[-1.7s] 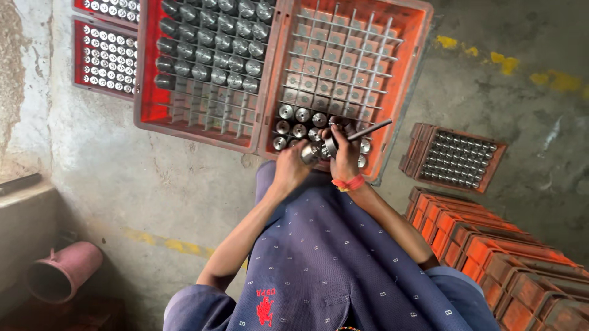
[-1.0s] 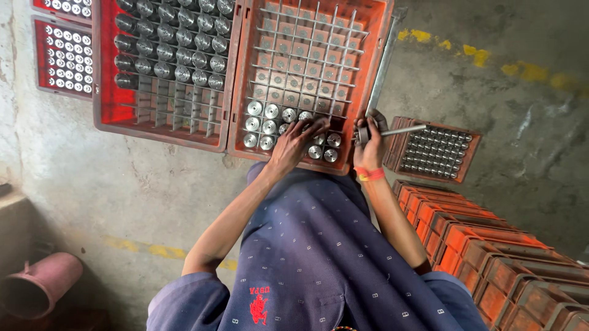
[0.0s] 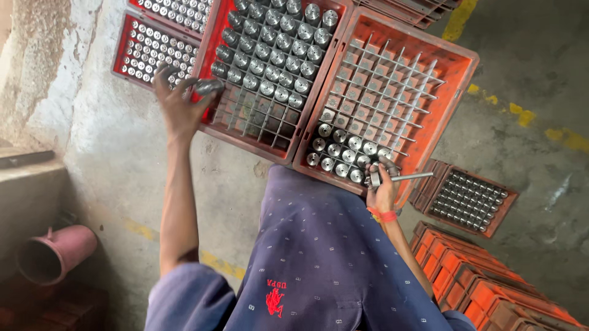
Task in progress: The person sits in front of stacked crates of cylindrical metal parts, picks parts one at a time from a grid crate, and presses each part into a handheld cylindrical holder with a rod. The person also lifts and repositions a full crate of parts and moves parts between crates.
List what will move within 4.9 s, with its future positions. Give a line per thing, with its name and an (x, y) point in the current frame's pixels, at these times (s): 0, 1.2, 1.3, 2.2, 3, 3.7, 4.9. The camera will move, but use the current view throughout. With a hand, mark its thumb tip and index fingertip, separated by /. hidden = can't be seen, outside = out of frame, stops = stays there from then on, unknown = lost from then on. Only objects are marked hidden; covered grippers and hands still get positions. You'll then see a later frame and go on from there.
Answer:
cylindrical metal holder with rod: (376, 179) (377, 187) (381, 184) (399, 185) (354, 173) (389, 167) (361, 179)
cylindrical metal part: (209, 87) (368, 191) (373, 192) (396, 160) stops
cylindrical metal part: (296, 101) (296, 101) (296, 101) (294, 101) (321, 159) (336, 158) (329, 115)
cylindrical metal part: (282, 95) (282, 95) (282, 95) (282, 95) (282, 95) (282, 95) (275, 115)
left hand: (215, 95)/(199, 81) (366, 201)/(358, 184) (375, 205)/(371, 184) (292, 109)/(284, 90) (328, 168)/(325, 156) (338, 165)/(329, 144) (295, 125)/(293, 121)
right hand: (381, 164)/(381, 158) (378, 171)/(375, 166) (385, 167)/(383, 162) (406, 172)/(407, 166) (359, 157)/(359, 151) (395, 151)/(397, 148) (366, 165)/(368, 160)

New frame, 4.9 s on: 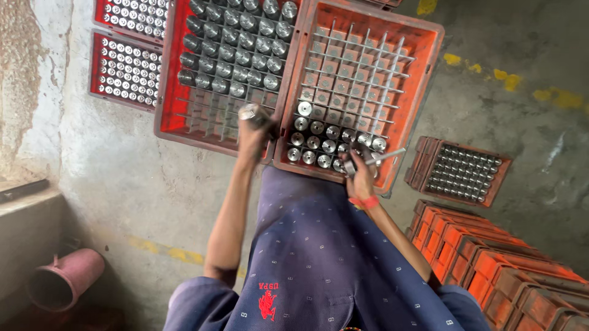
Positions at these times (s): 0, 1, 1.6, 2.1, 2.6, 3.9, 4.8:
cylindrical metal holder with rod: (351, 167) (378, 148) (363, 163) (359, 168) (347, 163) (361, 158) (348, 163)
cylindrical metal part: (252, 115) (317, 120) (319, 112) stops
cylindrical metal part: (238, 90) (238, 90) (238, 90) (245, 113) (337, 169) (335, 116) (335, 116)
cylindrical metal part: (221, 86) (221, 86) (221, 86) (221, 86) (221, 86) (221, 83) (336, 171)
left hand: (275, 122)/(273, 118) (318, 132)/(316, 109) (245, 94)/(234, 77) (272, 122)/(262, 109) (339, 178)/(338, 160) (232, 86)/(219, 69) (338, 178)/(334, 164)
right hand: (354, 152)/(355, 147) (383, 134)/(382, 129) (366, 148)/(365, 142) (362, 155)/(360, 148) (349, 146)/(347, 141) (366, 143)/(365, 138) (351, 144)/(350, 140)

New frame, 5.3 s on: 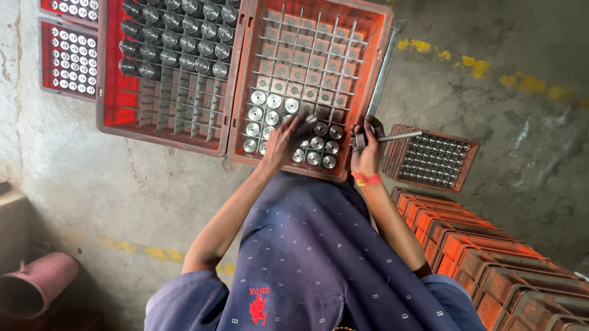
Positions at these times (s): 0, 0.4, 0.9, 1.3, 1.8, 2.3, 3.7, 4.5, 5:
cylindrical metal holder with rod: (361, 141) (352, 157) (343, 155) (319, 152) (316, 163) (367, 146) (309, 152) (366, 142) (367, 161)
cylindrical metal part: (306, 124) (307, 108) stops
cylindrical metal part: (148, 71) (148, 71) (152, 70) (195, 108) (306, 167) (321, 118) (322, 111) stops
cylindrical metal part: (128, 67) (128, 67) (128, 67) (128, 67) (128, 67) (128, 67) (232, 127) (316, 140) (340, 115)
left hand: (308, 136)/(305, 118) (269, 115)/(273, 104) (174, 76)/(153, 60) (222, 105)/(220, 107) (314, 175)/(309, 163) (315, 131)/(324, 110) (245, 125)/(245, 118) (322, 146)/(318, 125) (275, 124)/(276, 106)
right hand: (366, 124)/(367, 119) (355, 141)/(354, 136) (347, 140)/(347, 135) (321, 136)/(322, 130) (314, 145)/(311, 141) (373, 134)/(375, 128) (309, 133)/(310, 126) (373, 127)/(376, 121) (373, 148)/(375, 142)

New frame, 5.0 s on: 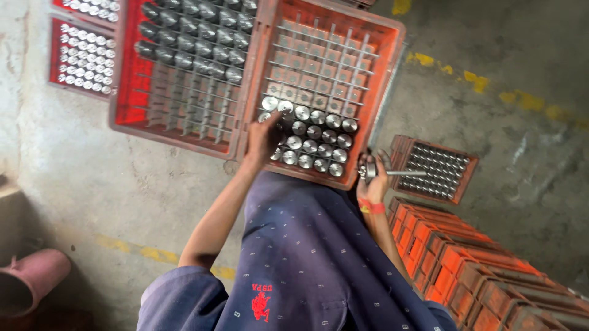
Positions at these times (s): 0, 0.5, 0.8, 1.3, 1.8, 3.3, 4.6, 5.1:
cylindrical metal holder with rod: (371, 170) (347, 164) (333, 166) (309, 157) (350, 149) (313, 152) (331, 148) (360, 149)
cylindrical metal part: (234, 75) (237, 75) (195, 87) (296, 164) (293, 141) (270, 85) stops
cylindrical metal part: (217, 71) (217, 71) (217, 71) (217, 71) (217, 71) (260, 123) (316, 157) (285, 89)
left hand: (283, 130)/(285, 113) (253, 78)/(237, 65) (211, 109)/(209, 80) (306, 174)/(304, 155) (301, 148)/(296, 132) (275, 126)/(277, 124) (318, 170)/(315, 145) (285, 95)/(294, 90)
right hand: (377, 158)/(380, 152) (352, 150)/(352, 145) (337, 150)/(337, 145) (310, 137)/(310, 131) (354, 135)/(356, 125) (315, 135)/(315, 128) (334, 130)/(333, 123) (364, 134)/(366, 129)

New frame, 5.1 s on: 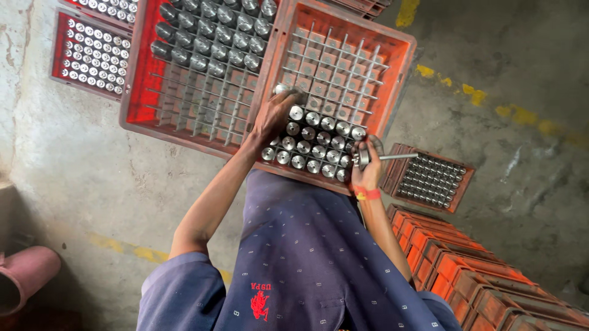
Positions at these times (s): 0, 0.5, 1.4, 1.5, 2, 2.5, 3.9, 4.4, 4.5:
cylindrical metal holder with rod: (364, 157) (350, 161) (317, 168) (321, 175) (366, 161) (360, 172) (327, 172) (366, 162) (360, 167)
cylindrical metal part: (216, 68) (221, 68) (306, 173) (311, 178) (308, 113) (317, 103) stops
cylindrical metal part: (199, 63) (199, 63) (199, 63) (199, 63) (199, 63) (216, 73) (319, 178) (330, 111) (333, 108)
left hand: (294, 102)/(304, 97) (233, 76)/(215, 54) (312, 184)/(308, 168) (316, 188)/(311, 175) (302, 127)/(303, 102) (225, 75)/(218, 66) (322, 190)/(317, 176) (316, 125)/(324, 105) (313, 125)/(319, 109)
right hand: (369, 142)/(371, 137) (354, 146)/(355, 139) (320, 149)/(320, 141) (318, 156)/(316, 151) (374, 147)/(376, 142) (365, 158)/(367, 152) (326, 155)/(323, 151) (374, 149)/(374, 144) (367, 153)/(368, 146)

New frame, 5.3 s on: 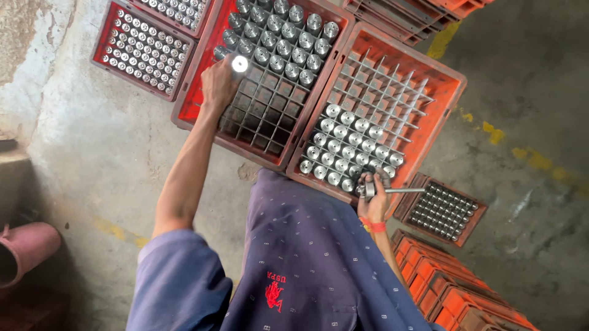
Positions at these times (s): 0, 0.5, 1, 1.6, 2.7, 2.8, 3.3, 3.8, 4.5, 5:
cylindrical metal holder with rod: (370, 189) (345, 180) (350, 189) (395, 187) (357, 188) (351, 181) (355, 195) (407, 191) (392, 201) (360, 195)
cylindrical metal part: (238, 65) (307, 165) (344, 195) (389, 139) stops
cylindrical metal part: (220, 53) (220, 53) (220, 53) (220, 53) (253, 113) (298, 149) (339, 197) (382, 146) (398, 145) (398, 145)
cylindrical metal part: (307, 77) (307, 77) (307, 77) (307, 77) (307, 77) (307, 77) (307, 77) (307, 77) (304, 77) (274, 115)
left hand: (249, 70)/(238, 44) (315, 165)/(312, 160) (342, 205)/(335, 189) (349, 143)/(362, 132) (266, 117)/(268, 114) (308, 155)/(309, 149) (341, 205)/(335, 193) (369, 153)/(384, 138) (305, 84)/(294, 61) (285, 129)/(281, 112)
right hand: (376, 177)/(378, 170) (349, 163)/(350, 158) (355, 172)/(353, 168) (403, 176)/(407, 171) (363, 176)/(364, 169) (356, 165)/(357, 160) (355, 178)/(353, 173) (420, 182)/(423, 178) (402, 189)/(405, 185) (375, 180)/(369, 170)

